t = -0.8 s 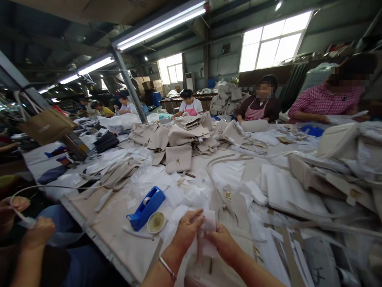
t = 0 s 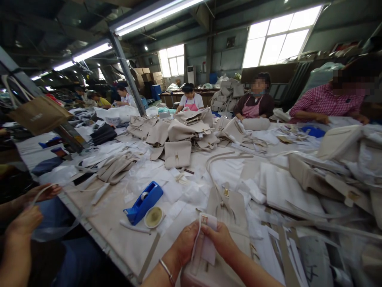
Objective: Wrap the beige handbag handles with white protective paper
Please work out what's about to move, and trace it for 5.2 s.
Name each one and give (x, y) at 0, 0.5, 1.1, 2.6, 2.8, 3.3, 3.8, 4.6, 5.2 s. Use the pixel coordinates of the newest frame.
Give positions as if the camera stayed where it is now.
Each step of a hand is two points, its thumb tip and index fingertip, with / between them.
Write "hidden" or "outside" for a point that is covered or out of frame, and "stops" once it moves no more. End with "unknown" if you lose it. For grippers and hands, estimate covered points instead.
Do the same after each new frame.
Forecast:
beige handbag with long straps: (220, 249) (221, 253) (223, 253) (244, 256) (244, 257) (238, 263) (224, 250) (223, 254) (224, 241)
white protective paper sheet: (207, 238) (206, 240) (205, 236) (224, 236) (222, 235) (224, 243) (231, 249) (227, 244) (216, 246)
left hand: (200, 220)/(210, 222) (206, 219)/(211, 227) (208, 225)/(212, 230) (231, 242)/(223, 236) (230, 241)/(223, 233) (226, 246)/(227, 245) (224, 254)/(228, 256) (224, 246)/(226, 255) (218, 240)/(223, 252)
right hand: (201, 226)/(199, 226) (207, 239)/(205, 232) (212, 226)/(211, 227) outside outside outside (229, 250)/(232, 263) (230, 248)/(233, 242) (222, 240)/(224, 251)

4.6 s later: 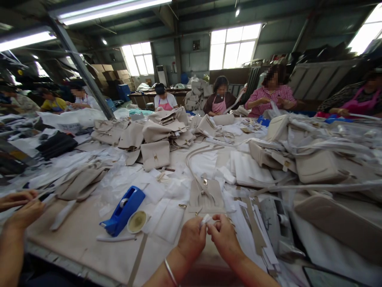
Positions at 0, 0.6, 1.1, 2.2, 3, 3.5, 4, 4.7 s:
beige handbag with long straps: (205, 231) (203, 219) (201, 222) (207, 248) (219, 238) (218, 237) (217, 237) (209, 244)
white protective paper sheet: (207, 222) (198, 225) (198, 230) (200, 235) (200, 225) (202, 224) stops
left hand: (205, 224)/(207, 231) (198, 220)/(204, 229) (199, 221)/(207, 224) (199, 248)/(203, 259) (200, 237)/(199, 246) unknown
right hand: (210, 225)/(212, 220) (201, 218)/(204, 228) (204, 222)/(201, 228) (202, 242)/(197, 238) (245, 219)/(242, 219) unknown

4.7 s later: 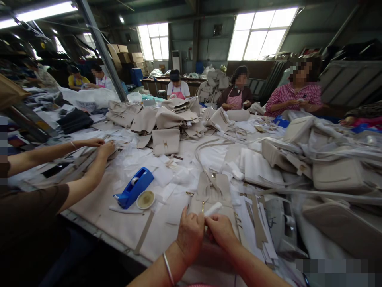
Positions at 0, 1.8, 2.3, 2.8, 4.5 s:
beige handbag with long straps: (215, 227) (219, 214) (219, 212) (223, 223) (216, 193)
white protective paper sheet: (212, 210) (198, 201) (195, 200) hidden hidden
left hand: (200, 222)/(204, 219) (197, 194)/(199, 212) (193, 207)/(195, 209) unknown
right hand: (205, 220)/(207, 227) (237, 213)/(235, 218) (199, 210)/(201, 216) (215, 205)/(215, 214) unknown

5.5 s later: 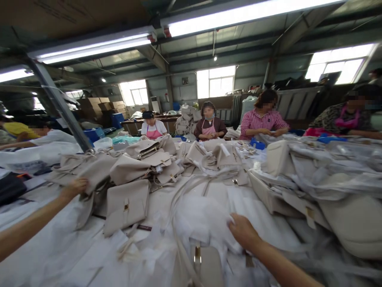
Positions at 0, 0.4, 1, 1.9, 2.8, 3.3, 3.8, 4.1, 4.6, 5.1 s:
white protective paper sheet: (220, 223) outside hidden hidden outside hidden hidden hidden hidden hidden
right hand: (231, 223)/(228, 225) outside unknown

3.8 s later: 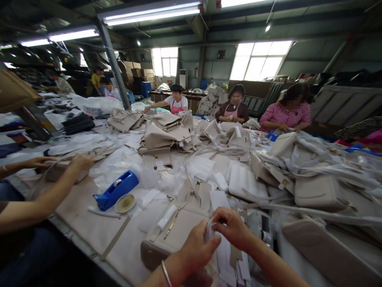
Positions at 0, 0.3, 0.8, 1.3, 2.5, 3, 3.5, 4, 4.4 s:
beige handbag with long straps: (181, 230) (181, 229) (190, 232) (190, 233) (180, 232) stops
white protective paper sheet: (209, 231) (212, 230) (223, 240) (220, 233) (230, 243) (230, 244) (223, 236) (215, 236) (221, 240)
left hand: (216, 237)/(215, 233) (216, 233)/(216, 242) (227, 240)/(223, 252) (223, 235)/(219, 244) (219, 246)/(223, 251) (219, 245)/(223, 249) (224, 243)/(230, 245) (219, 232)/(222, 239) (218, 247)/(215, 259)
right hand: (215, 227)/(216, 226) (215, 230)/(219, 227) (224, 222)/(225, 234) unknown

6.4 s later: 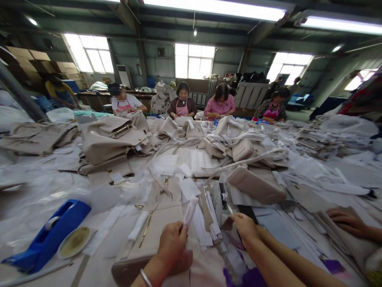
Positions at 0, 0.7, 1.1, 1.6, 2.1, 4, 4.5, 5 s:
beige handbag with long straps: (156, 231) (154, 232) (155, 231) (157, 229) (155, 230) (155, 203) (143, 182) (106, 208)
white protective paper sheet: (189, 213) (197, 215) (200, 216) (196, 215) (190, 214) hidden hidden hidden
left hand: (185, 226)/(185, 236) (189, 232)/(190, 235) (189, 231)/(192, 221) (188, 228)/(191, 234) (187, 225)/(188, 235) (153, 194)/(155, 199) unknown

